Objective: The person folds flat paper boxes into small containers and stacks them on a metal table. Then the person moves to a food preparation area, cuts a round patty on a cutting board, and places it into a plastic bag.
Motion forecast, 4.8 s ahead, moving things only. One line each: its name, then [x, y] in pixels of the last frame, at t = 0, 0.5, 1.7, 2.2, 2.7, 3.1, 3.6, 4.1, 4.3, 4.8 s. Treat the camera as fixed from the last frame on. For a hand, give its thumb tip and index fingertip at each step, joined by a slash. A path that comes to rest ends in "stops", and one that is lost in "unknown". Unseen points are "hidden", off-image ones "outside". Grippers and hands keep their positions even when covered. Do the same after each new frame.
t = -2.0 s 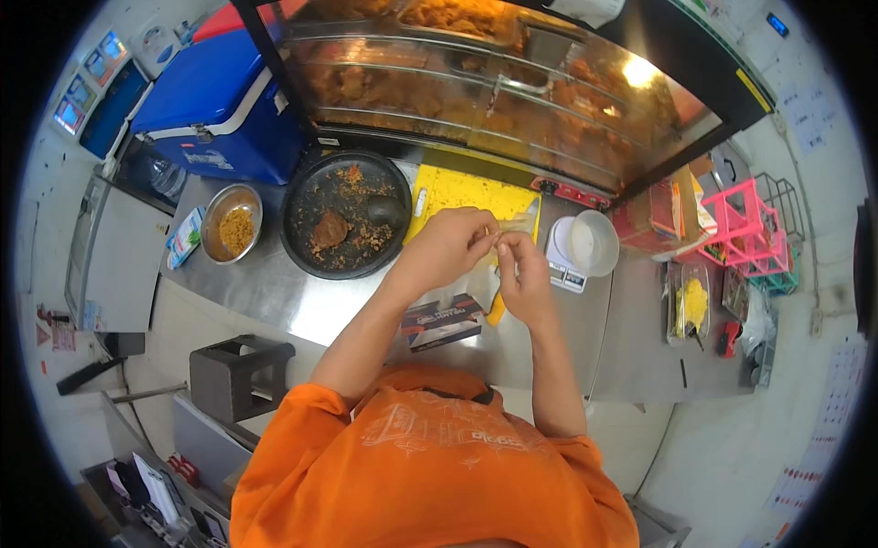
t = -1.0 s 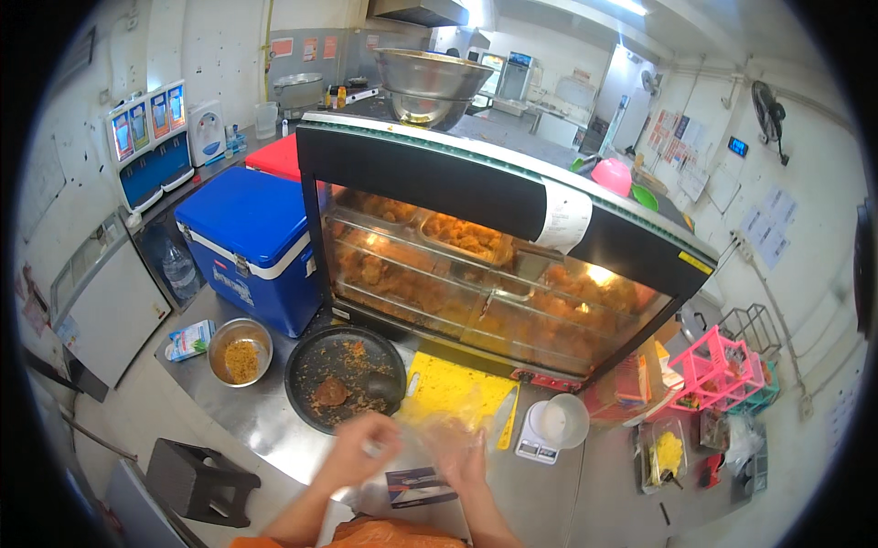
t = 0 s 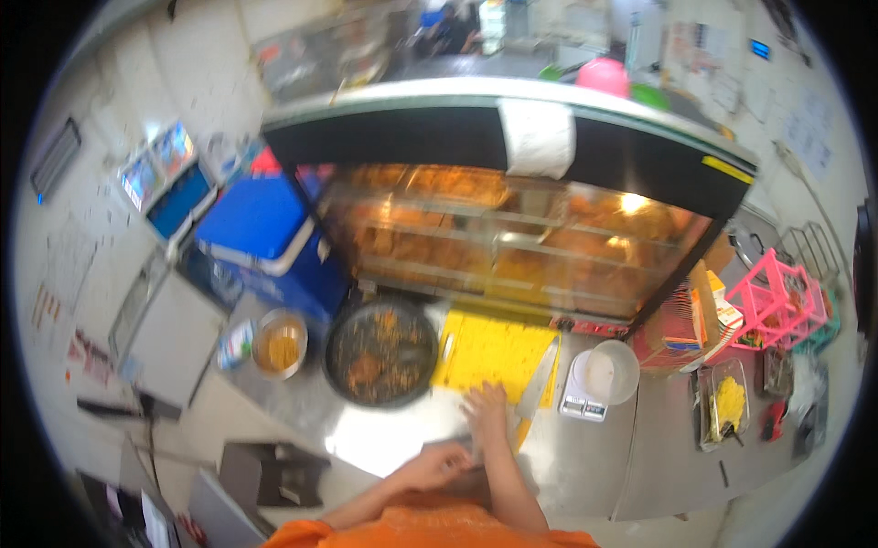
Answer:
round brown patty: [364, 370] [359, 365] [456, 395] [486, 401] [498, 388] [519, 400] [594, 404] [604, 376] stops
yellow-handled knife: [532, 393] [532, 393] [532, 393] [532, 393] [532, 393] [532, 393] [532, 393] [532, 393] [535, 394] [491, 379]
left hand: [466, 466]/[468, 462] [342, 492]/[344, 492] [333, 477]/[335, 475] [485, 407]/[487, 397] [419, 415]/[420, 409] [415, 422]/[418, 418] [415, 426]/[418, 422] [378, 447]/[382, 443] [381, 449]/[385, 446] [360, 459]/[364, 459]
right hand: [502, 388]/[485, 381] [389, 370]/[393, 343] [493, 388]/[474, 382] [525, 394]/[491, 383] [504, 385]/[495, 370] [526, 398]/[523, 385] [600, 400]/[612, 395] [549, 420]/[569, 417] [521, 426]/[534, 428] [499, 418]/[506, 415]

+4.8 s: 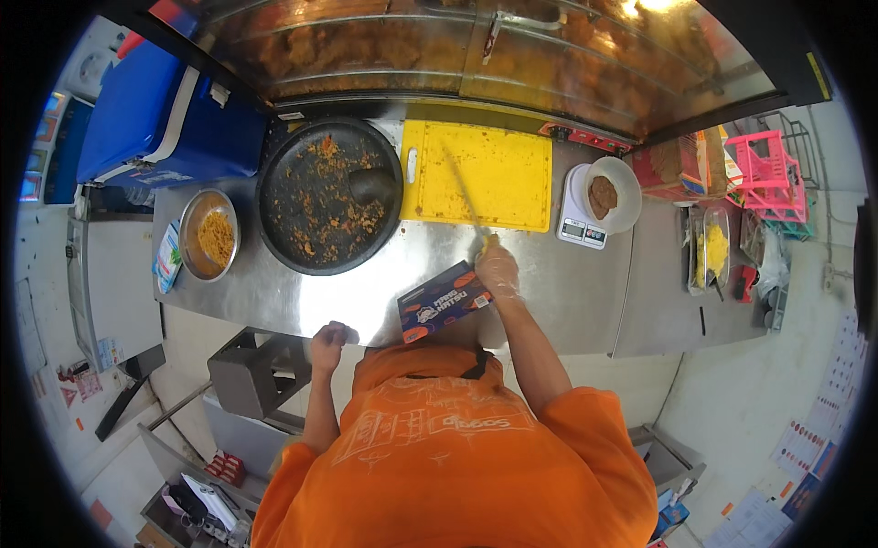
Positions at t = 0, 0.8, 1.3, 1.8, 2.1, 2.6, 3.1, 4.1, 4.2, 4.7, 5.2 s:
round brown patty: [602, 196] [602, 196] [602, 196] [602, 196] [587, 208] [594, 200] [585, 198] [491, 193] stops
yellow-handled knife: [469, 203] [491, 206] [498, 210] [550, 271] [568, 304] [597, 294] [610, 269] [530, 209] [530, 204] [544, 244] [555, 266]
left hand: [340, 332]/[344, 331] [328, 342]/[331, 341] [317, 302]/[318, 299] [594, 195]/[608, 174] [577, 218]/[597, 197] [575, 213]/[601, 199] [574, 221]/[592, 162] [481, 215]/[478, 165] [483, 216]/[479, 166] [427, 222]/[407, 187] [426, 239]/[426, 228]
right hand: [483, 247]/[489, 240] [495, 240]/[504, 238] [515, 256]/[519, 244] [537, 316]/[550, 313] [536, 351]/[541, 353] [561, 330]/[560, 335] [571, 313]/[575, 315] [540, 247]/[530, 271] [537, 249]/[538, 262] [537, 287]/[549, 295] [562, 312]/[539, 333]

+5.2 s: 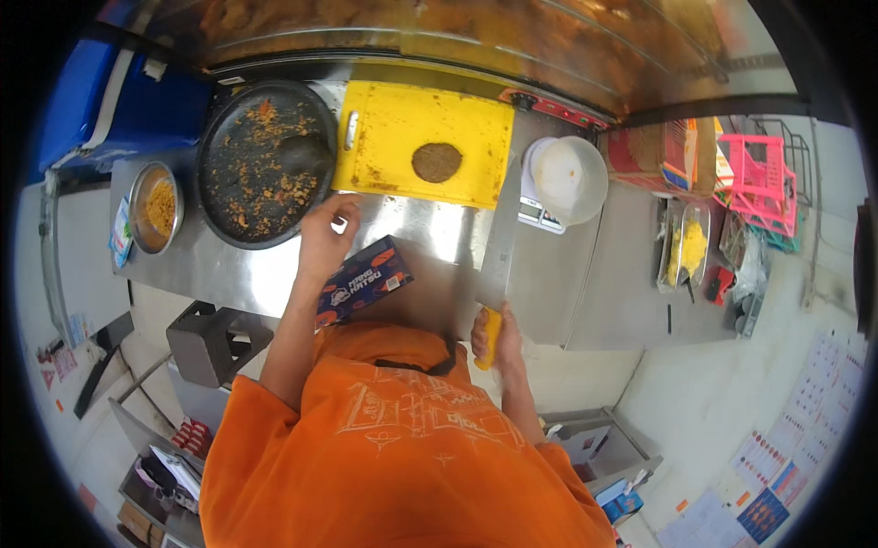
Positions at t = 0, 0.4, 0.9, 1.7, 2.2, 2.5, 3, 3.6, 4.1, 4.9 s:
yellow-handled knife: [499, 253] [468, 209] [452, 187] [458, 169] [483, 192] [470, 192] [465, 194] [450, 195] [438, 170] [469, 175]
left hand: [356, 213]/[358, 200] [402, 228]/[400, 229] [538, 211]/[534, 206] [531, 201]/[524, 198] [452, 187]/[423, 143] [435, 193]/[417, 147] [424, 192]/[409, 146] [424, 192]/[405, 143] [417, 190]/[394, 136] [303, 295]/[288, 270]
right hand: [509, 300]/[481, 320] [493, 242]/[476, 277] [487, 254]/[484, 280] [490, 242]/[486, 260] [503, 243]/[503, 265] [491, 240]/[495, 263] [488, 246]/[483, 270] [471, 241]/[474, 266] [458, 218]/[456, 224] [474, 223]/[493, 226]

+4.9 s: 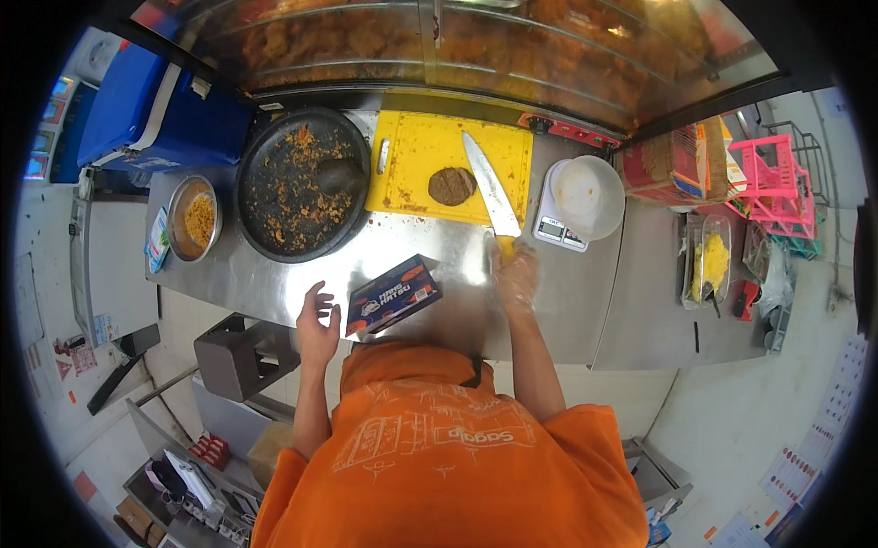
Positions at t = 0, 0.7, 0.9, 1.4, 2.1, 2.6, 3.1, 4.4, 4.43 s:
round brown patty: [451, 186] [451, 186] [451, 186] [450, 181] [439, 179] [446, 176] [416, 318] hidden hidden
dark blue printed paper box: [392, 296] [392, 296] [392, 296] [392, 287] [385, 276] [393, 260] [395, 266] [381, 269] [386, 266]
left hand: [335, 307]/[322, 282] [317, 323]/[309, 305] [327, 321]/[320, 305] [363, 277]/[348, 266] [392, 295]/[383, 285] [404, 273]/[382, 237] [416, 283]/[403, 251] [391, 277]/[395, 256] [394, 274]/[398, 257]
right hand: [500, 244]/[518, 246] [489, 233]/[522, 209] [499, 261]/[516, 240] [441, 194]/[476, 162] [441, 188]/[437, 178] [446, 185]/[447, 168] [454, 301]/[437, 280] [404, 284]/[412, 276] [406, 281]/[413, 273]

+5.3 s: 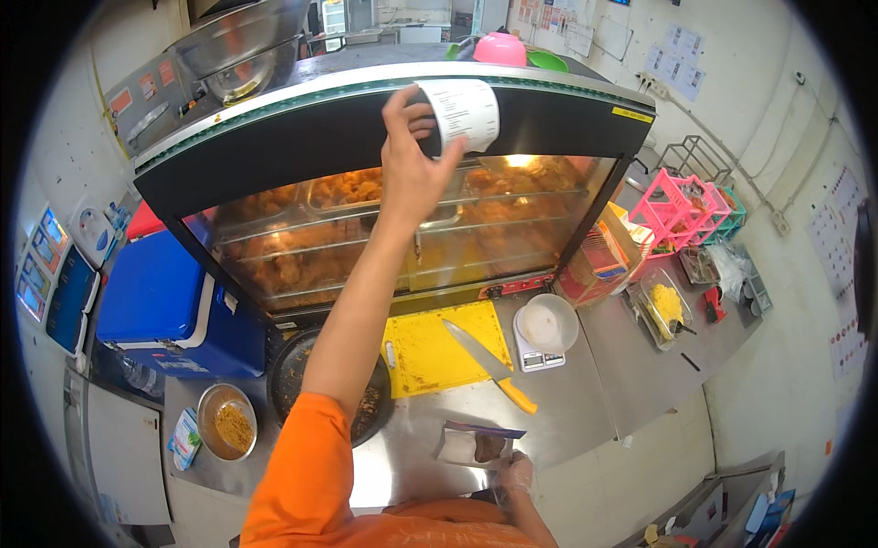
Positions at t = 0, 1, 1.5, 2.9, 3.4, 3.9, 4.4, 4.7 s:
round brown patty: [490, 447] [666, 397] [700, 350] hidden hidden hidden hidden hidden
dark blue printed paper box: [477, 444] [649, 391] [668, 371] [668, 371] [667, 359] [669, 375] hidden hidden
white paper receipt: [461, 115] [560, 435] [668, 322] [632, 390] [626, 397] [629, 406] stops
left hand: [459, 149]/[412, 97] [570, 445]/[568, 401] [680, 336]/[665, 298] [643, 403]/[625, 382] [629, 409]/[617, 387] [619, 447]/[609, 447] outside outside
right hand: [500, 456]/[501, 458] [650, 405]/[650, 408] [708, 310]/[707, 315] [639, 406]/[635, 394] [646, 382]/[643, 377] [648, 403]/[644, 393] outside outside

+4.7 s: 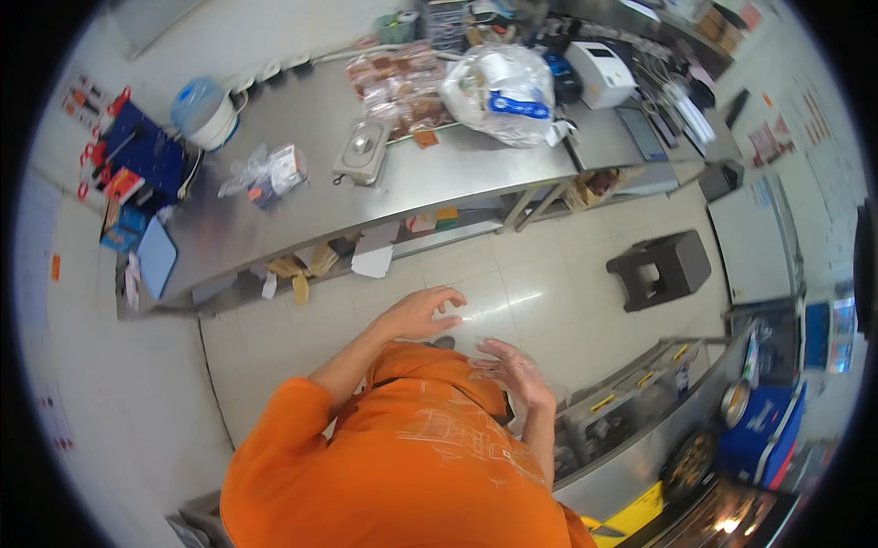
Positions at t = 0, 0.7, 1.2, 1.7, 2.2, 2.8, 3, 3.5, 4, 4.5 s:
small clear packet of orange sauce: [425, 138] [421, 141] [429, 129] [135, 146] hidden hidden hidden hidden hidden hidden
left hand: [462, 320]/[462, 310] [415, 151]/[407, 158] [416, 154]/[415, 157] [120, 167]/[116, 160] unknown
right hand: [513, 359]/[489, 343] [530, 205]/[513, 222] [453, 168]/[447, 155] [165, 143]/[178, 156] unknown

